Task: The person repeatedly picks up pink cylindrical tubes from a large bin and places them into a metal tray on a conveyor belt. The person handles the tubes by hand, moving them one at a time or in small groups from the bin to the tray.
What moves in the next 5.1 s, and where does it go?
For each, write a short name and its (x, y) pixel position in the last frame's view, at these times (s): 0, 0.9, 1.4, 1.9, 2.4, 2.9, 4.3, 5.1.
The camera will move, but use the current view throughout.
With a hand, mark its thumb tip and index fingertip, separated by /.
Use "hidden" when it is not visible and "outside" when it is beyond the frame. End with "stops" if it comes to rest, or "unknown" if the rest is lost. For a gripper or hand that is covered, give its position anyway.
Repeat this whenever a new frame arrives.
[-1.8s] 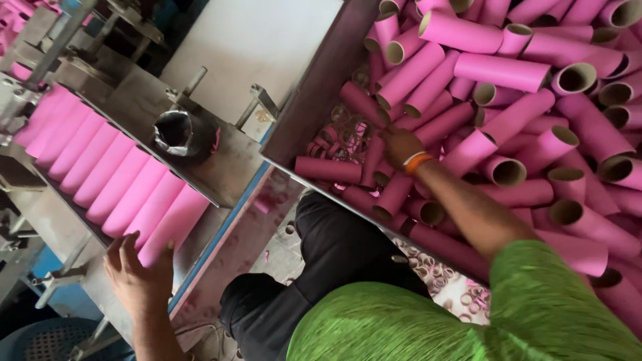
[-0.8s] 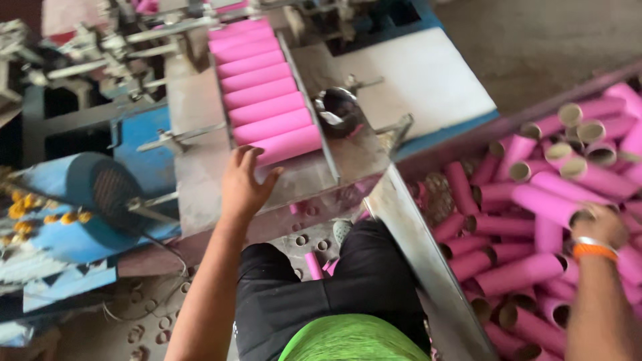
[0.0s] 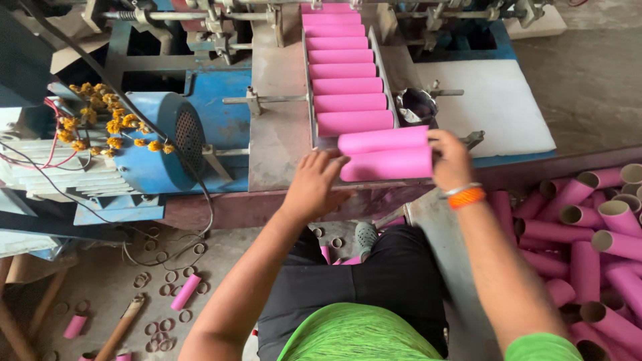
pair of pink cardboard tubes: (386, 153) (376, 138) (375, 132) (378, 106) stops
pair of pink cardboard tubes: hidden hidden hidden (468, 238) (482, 228) (547, 203) (374, 134) (371, 99)
left hand: (352, 193)/(347, 157) (347, 157)/(345, 128) (349, 156)/(343, 127) (355, 155)/(351, 125) (359, 154)/(354, 123) (358, 159)/(350, 129) (343, 152)/(340, 131) (338, 125)/(330, 110)
right hand: (423, 148)/(420, 135) (540, 284)/(547, 276) (471, 267)/(467, 256) (458, 257)/(465, 250) (481, 237)/(477, 232) (592, 199)/(582, 194) (537, 289)/(553, 279) (432, 251)/(429, 247)

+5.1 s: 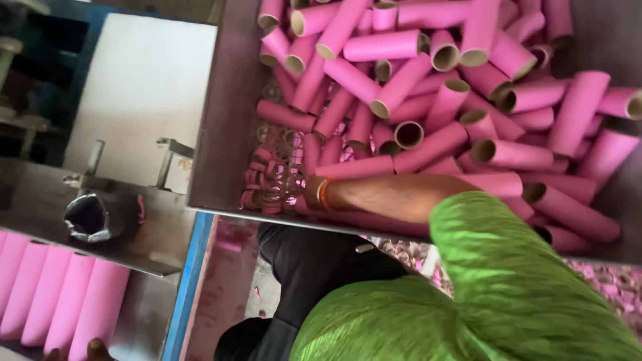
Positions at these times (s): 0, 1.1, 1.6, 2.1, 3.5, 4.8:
pair of pink cardboard tubes: hidden (274, 127) (196, 259) (148, 259) (45, 281) (45, 281)
left hand: (87, 317)/(55, 334) (98, 316)/(56, 322) (164, 296)/(101, 281) (133, 301)/(83, 303) (113, 315)/(77, 322) (83, 338)/(59, 336)
right hand: (304, 197)/(301, 194) (279, 74)/(274, 69) (122, 247)/(120, 243) (92, 229)/(89, 224) (323, 129)/(324, 129) (142, 124)/(128, 110)

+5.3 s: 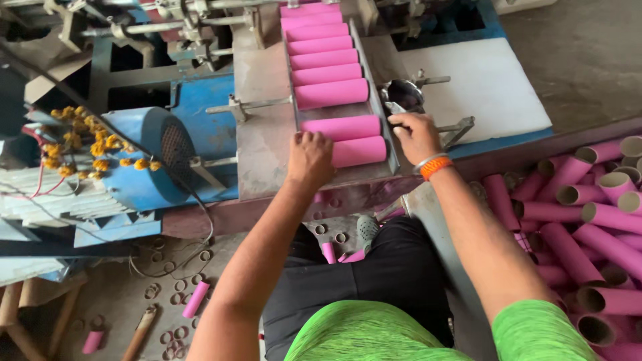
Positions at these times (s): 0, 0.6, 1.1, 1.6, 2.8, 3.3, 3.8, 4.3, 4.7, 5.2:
pair of pink cardboard tubes: (344, 140) (330, 116) (332, 48) stops
pair of pink cardboard tubes: hidden hidden hidden hidden (374, 128) (357, 137) (333, 125) (343, 83) stops
pair of pink cardboard tubes: hidden hidden hidden hidden hidden hidden hidden (503, 274) (497, 268) (486, 238)
left hand: (333, 168)/(327, 142) (328, 153)/(314, 119) (298, 146)/(288, 126) (298, 149)/(290, 129) (364, 175)/(348, 107) (349, 165)/(341, 115) (352, 157)/(350, 101) (314, 133)/(303, 102) (313, 135)/(310, 103) (335, 140)/(322, 105)
right hand: (398, 129)/(393, 119) (576, 259)/(583, 254) (523, 259)/(525, 260) (532, 298)/(544, 283) (416, 115)/(408, 99) (476, 154)/(483, 138) (555, 253)/(560, 244) (525, 285)/(550, 278) (509, 314)/(530, 276) (511, 255)/(503, 247)

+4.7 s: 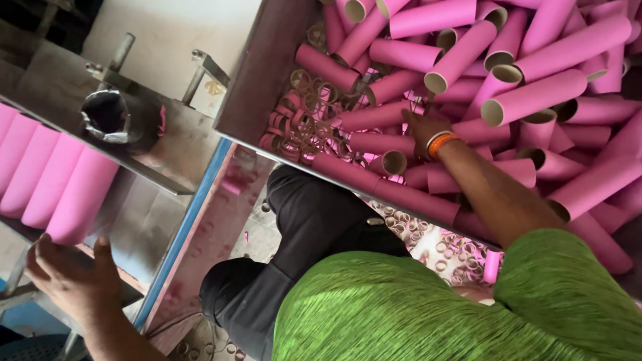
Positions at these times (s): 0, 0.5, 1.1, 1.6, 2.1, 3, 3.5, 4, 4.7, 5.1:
pair of pink cardboard tubes: (379, 129) (350, 117) (160, 137) (143, 195) (104, 198) (40, 181) stops
pair of pink cardboard tubes: hidden hidden hidden hidden hidden hidden (384, 149) (192, 104) (120, 196) (66, 193)
left hand: (105, 246)/(50, 243) (117, 237)/(55, 238) (104, 271)/(45, 253) (172, 225)/(105, 197) (129, 227)/(69, 223) (125, 230)/(78, 225) (115, 237)/(58, 232) (82, 251)/(32, 237) (147, 233)/(77, 202) (111, 235)/(52, 235)
right hand: (415, 156)/(402, 112) (374, 113)/(364, 112) (173, 117)/(153, 110) (206, 123)/(184, 121) (411, 168)/(397, 148) (338, 163)/(315, 163) (380, 128)/(371, 129) (192, 65)/(185, 61) (351, 88)/(345, 80) (397, 117)/(385, 94)

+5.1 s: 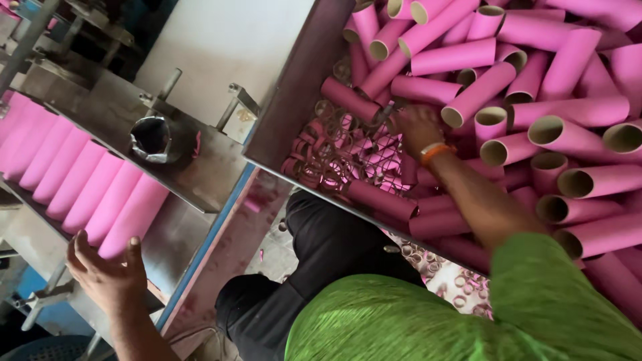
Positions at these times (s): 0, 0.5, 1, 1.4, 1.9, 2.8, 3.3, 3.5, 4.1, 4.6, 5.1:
pair of pink cardboard tubes: (423, 92) (408, 99) (423, 96) (433, 69) (236, 119) (129, 213) (85, 177) stops
pair of pink cardboard tubes: hidden hidden hidden hidden hidden hidden hidden hidden (378, 150) (337, 109) (140, 209)
left hand: (136, 239)/(85, 235) (137, 243)/(96, 244) (131, 241)/(95, 241) (141, 236)/(100, 238) (128, 241)/(72, 225) (154, 230)/(91, 209) (134, 231)/(90, 229) (135, 230)/(92, 229) (119, 232)/(77, 233) (117, 240)/(72, 240) (158, 242)/(97, 219)
right hand: (409, 138)/(397, 117) (423, 75)/(451, 57) (445, 96)/(450, 81) (456, 47)/(470, 46) (250, 80)/(239, 70) (420, 109)/(424, 86) (428, 97)/(428, 96) (419, 106)/(414, 105) (379, 139)/(357, 136) (345, 86)/(333, 89) (155, 172)/(133, 169)

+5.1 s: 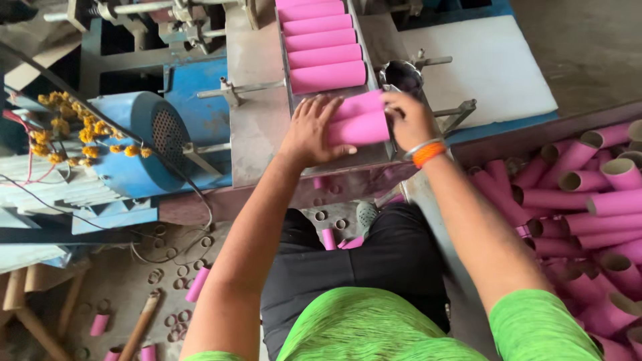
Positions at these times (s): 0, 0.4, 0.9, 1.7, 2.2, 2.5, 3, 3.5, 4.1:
pair of pink cardboard tubes: (353, 119) (354, 115) (351, 94) (341, 75) (341, 75) (341, 75) (341, 75) hidden hidden
pair of pink cardboard tubes: hidden hidden (499, 205) (528, 198) (410, 122) (358, 128) (340, 108) (330, 80) (330, 80)
left hand: (353, 151)/(337, 98) (342, 138)/(342, 102) (336, 125)/(324, 97) (346, 131)/(337, 97) (357, 145)/(339, 91) (344, 162)/(335, 104) (343, 145)/(338, 87) (332, 126)/(320, 91) (332, 130)/(318, 99)
right hand: (394, 109)/(389, 94) (534, 190)/(538, 180) (489, 250)/(518, 233) (571, 201)/(570, 194) (461, 113)/(469, 99) (431, 110)/(430, 107) (571, 259)/(577, 254) (526, 289)/(528, 281) (478, 267)/(471, 251)

